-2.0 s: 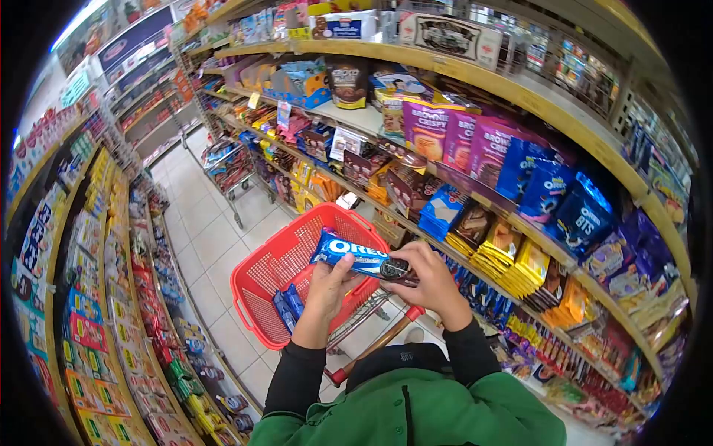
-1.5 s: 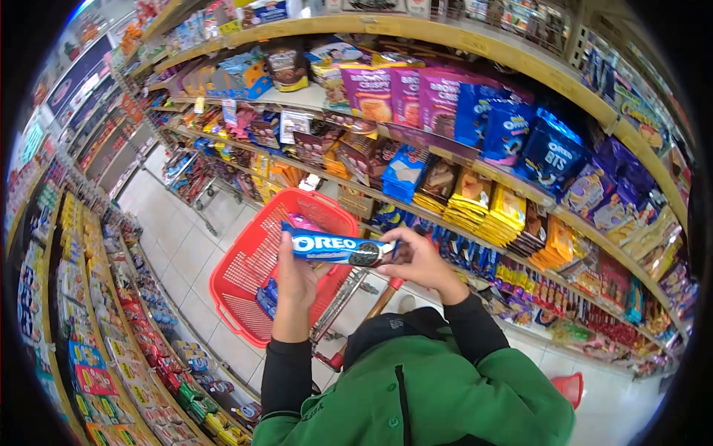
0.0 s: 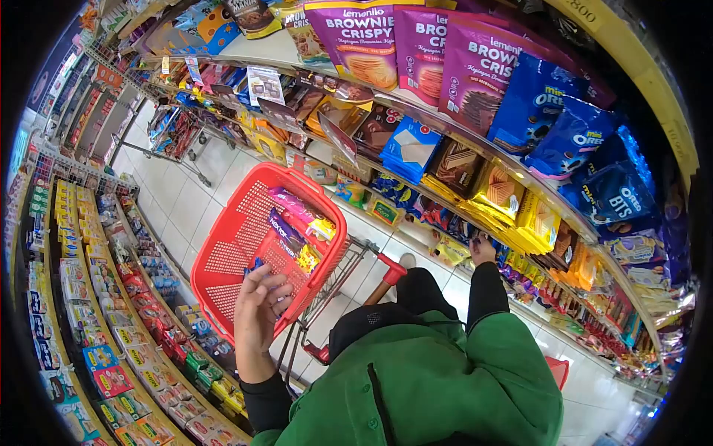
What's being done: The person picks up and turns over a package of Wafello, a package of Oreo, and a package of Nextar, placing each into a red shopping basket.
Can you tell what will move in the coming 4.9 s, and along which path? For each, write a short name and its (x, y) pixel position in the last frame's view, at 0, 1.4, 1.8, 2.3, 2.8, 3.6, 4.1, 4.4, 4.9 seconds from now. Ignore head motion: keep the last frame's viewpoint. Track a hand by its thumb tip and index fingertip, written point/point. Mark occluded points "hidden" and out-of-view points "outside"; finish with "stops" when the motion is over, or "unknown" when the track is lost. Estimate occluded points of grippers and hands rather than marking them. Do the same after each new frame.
blue and pink Oreo package: (254, 288) (254, 288) (267, 277) (252, 284) (267, 301) (370, 360) (351, 328) (357, 311) (406, 251)
left hand: (262, 286)/(266, 268) (274, 291)/(275, 287) (292, 296)/(291, 288) (246, 276)/(248, 279) (231, 329)/(268, 304) (334, 361)/(361, 345) (335, 342)/(338, 302) (352, 333)/(332, 294) (335, 323)/(312, 288)
right hand: (482, 232)/(479, 236) (489, 325)/(489, 326) (493, 332)/(493, 333) (486, 309)/(487, 309) (431, 280)/(427, 267) (433, 291)/(417, 271) (368, 320)/(359, 312) (363, 308)/(354, 297) (407, 254)/(408, 254)

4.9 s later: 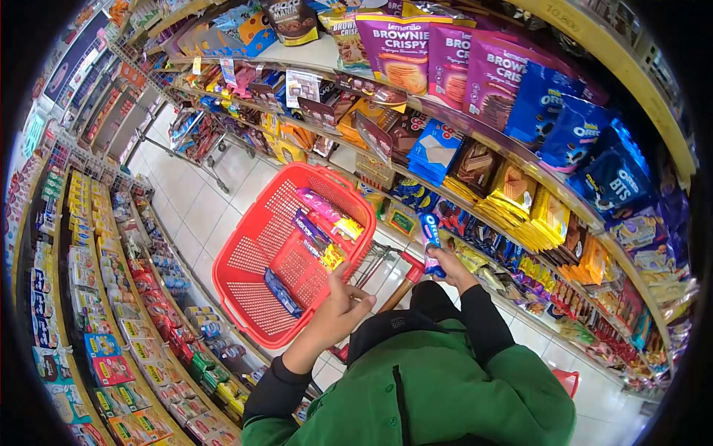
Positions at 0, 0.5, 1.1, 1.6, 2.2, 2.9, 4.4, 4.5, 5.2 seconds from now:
blue and pink Oreo package: (431, 244) (440, 206) (434, 212) hidden hidden hidden hidden hidden hidden
blue Oreo package: (282, 292) (282, 292) (282, 292) (282, 292) (282, 291) (282, 291) (427, 298) (425, 295) (466, 277)
left hand: (370, 301)/(348, 268) (338, 272)/(316, 249) (326, 262)/(304, 244) (249, 248)/(238, 244) (291, 294)/(277, 286) (299, 296)/(298, 293) (410, 327)/(409, 291) (413, 332)/(409, 292) (405, 321)/(397, 283)
right hand: (430, 249)/(430, 251) (435, 207)/(443, 206) (435, 221)/(436, 218) (400, 254)/(407, 249) (400, 256)/(407, 250) (470, 275)/(476, 275) (465, 262)/(438, 262) (458, 262)/(433, 263) (463, 284)/(458, 289)

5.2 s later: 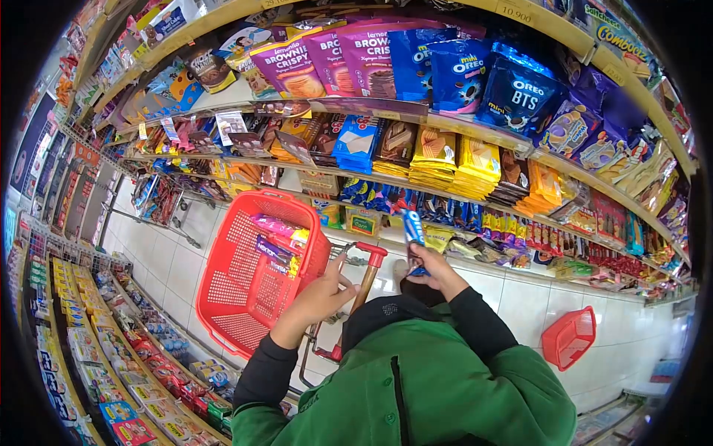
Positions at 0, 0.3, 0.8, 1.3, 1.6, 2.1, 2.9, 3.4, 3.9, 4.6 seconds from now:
blue Oreo package: (413, 240) (449, 239) (464, 227) hidden hidden hidden hidden hidden hidden hidden
purple Nextar package: (277, 254) (277, 254) (277, 254) (277, 254) (277, 254) (277, 254) (277, 254) (277, 254) (341, 307) (344, 308)
shopping cart with red basket: (263, 272) (263, 272) (263, 272) (263, 272) (263, 272) (263, 272) (299, 294) (354, 338) stops
left hand: (357, 288)/(342, 259) (342, 280)/(326, 252) (315, 262)/(303, 247) (309, 273)/(301, 259) (311, 277)/(304, 262) (353, 295)/(347, 286) (395, 319)/(391, 322) (464, 329)/(464, 322) (374, 286)/(375, 287) (373, 287)/(373, 284)
right hand: (413, 247)/(411, 254) (447, 247)/(447, 253) (463, 216)/(466, 217) (461, 227)/(461, 216) (460, 226)/(461, 216) (469, 309)/(471, 302) (531, 304)/(531, 299) (547, 304)/(546, 299) (559, 326)/(558, 322) (553, 320)/(552, 317)

